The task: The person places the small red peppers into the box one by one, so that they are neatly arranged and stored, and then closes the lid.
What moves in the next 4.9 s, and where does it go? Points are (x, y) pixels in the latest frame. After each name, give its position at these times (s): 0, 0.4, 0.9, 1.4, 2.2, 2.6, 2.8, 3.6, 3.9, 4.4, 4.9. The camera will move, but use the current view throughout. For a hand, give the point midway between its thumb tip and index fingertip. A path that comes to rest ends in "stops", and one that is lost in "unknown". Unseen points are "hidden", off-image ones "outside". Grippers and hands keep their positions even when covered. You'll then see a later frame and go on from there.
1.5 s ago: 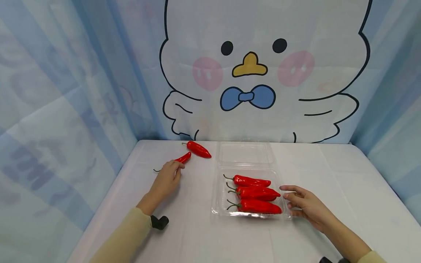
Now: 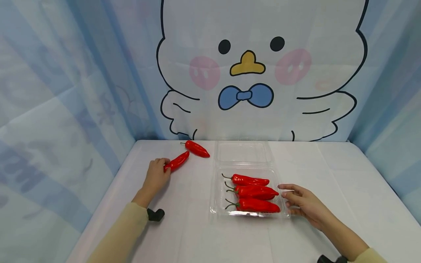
small red pepper: (176, 162) (177, 163) (180, 165) (185, 164) (202, 164) (211, 166) (215, 168) (236, 175) (241, 179) (248, 183) (252, 187)
left hand: (173, 165) (175, 168) (178, 168) (183, 167) (198, 166) (205, 168) (209, 170) (228, 175) (234, 179) (241, 182) (247, 181)

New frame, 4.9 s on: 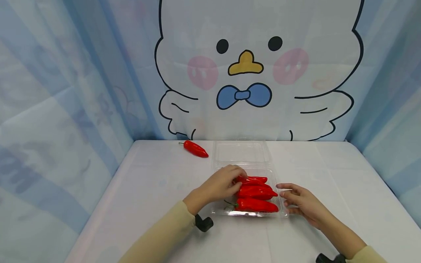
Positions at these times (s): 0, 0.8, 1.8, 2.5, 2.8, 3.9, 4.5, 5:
left hand: (245, 180) (235, 174) (215, 156) (199, 149) (194, 148) (191, 153) (194, 157) (190, 159)

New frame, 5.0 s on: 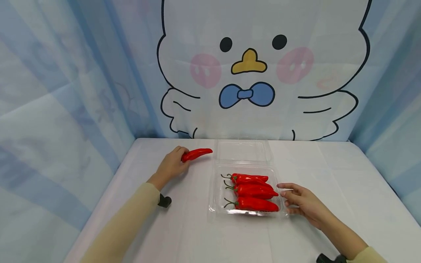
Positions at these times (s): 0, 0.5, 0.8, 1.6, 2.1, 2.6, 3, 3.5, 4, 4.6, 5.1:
small red pepper: (196, 154) (201, 154) (207, 155) (221, 160) (229, 169) (241, 171) (251, 172) stops
left hand: (192, 157) (195, 157) (201, 158) (212, 163) (219, 165) (228, 170) (235, 170) (232, 168) (223, 160) (214, 159) (217, 160)
right hand: (280, 188) (280, 188) (280, 188) (280, 188) (280, 188) (280, 188) (280, 188) (280, 188) (281, 186) (281, 170) (276, 159)

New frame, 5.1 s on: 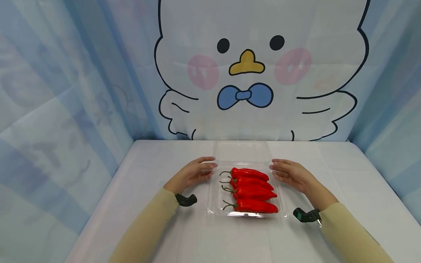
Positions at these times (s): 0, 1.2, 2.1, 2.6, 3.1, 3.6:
left hand: (216, 162) (215, 163) (212, 174) (212, 198) (214, 204) unknown
right hand: (275, 161) (277, 164) (281, 187) (284, 209) (282, 211) unknown

